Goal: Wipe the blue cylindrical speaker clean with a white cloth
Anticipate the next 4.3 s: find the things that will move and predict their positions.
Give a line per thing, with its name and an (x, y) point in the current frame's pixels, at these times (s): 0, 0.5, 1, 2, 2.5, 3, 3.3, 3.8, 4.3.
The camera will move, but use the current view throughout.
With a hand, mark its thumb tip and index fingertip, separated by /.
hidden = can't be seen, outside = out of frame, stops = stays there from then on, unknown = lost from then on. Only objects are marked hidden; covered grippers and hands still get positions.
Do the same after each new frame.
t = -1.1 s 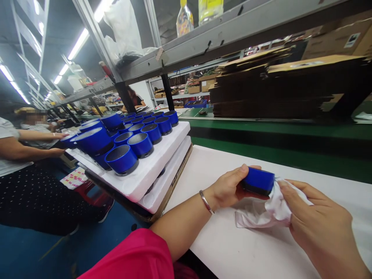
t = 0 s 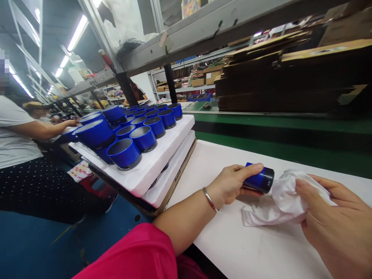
blue cylindrical speaker: (259, 178) (254, 172) (259, 178) (262, 178) (258, 172) (281, 195) (276, 188) (247, 176) (248, 138)
white cloth: (281, 201) (264, 215) (272, 202) (285, 205) (298, 206) (311, 207) (308, 207) (290, 210) (280, 211)
left hand: (262, 165)/(259, 172) (257, 160)/(247, 166) (272, 168)/(250, 171) (272, 168)/(253, 172) (240, 159)/(269, 175) (274, 224)/(271, 158) (274, 217)/(267, 158) (260, 193)/(243, 161) (258, 144)/(241, 134)
right hand: (292, 181)/(299, 180) (264, 193)/(266, 194) (282, 183)/(284, 182) (276, 188)/(280, 188) unknown

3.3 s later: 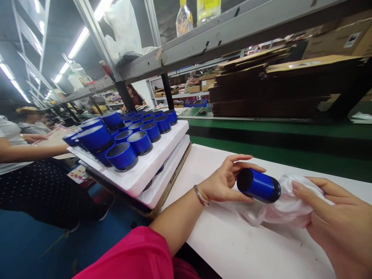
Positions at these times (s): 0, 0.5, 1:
blue cylindrical speaker: (259, 185) (237, 177) (238, 142)
white cloth: (287, 203) (276, 207) (267, 210)
left hand: (257, 212)/(251, 159) (249, 193)/(234, 163) (247, 147)/(232, 138)
right hand: (281, 185)/(293, 180) (277, 183)/(282, 184) (274, 184)/(272, 185)

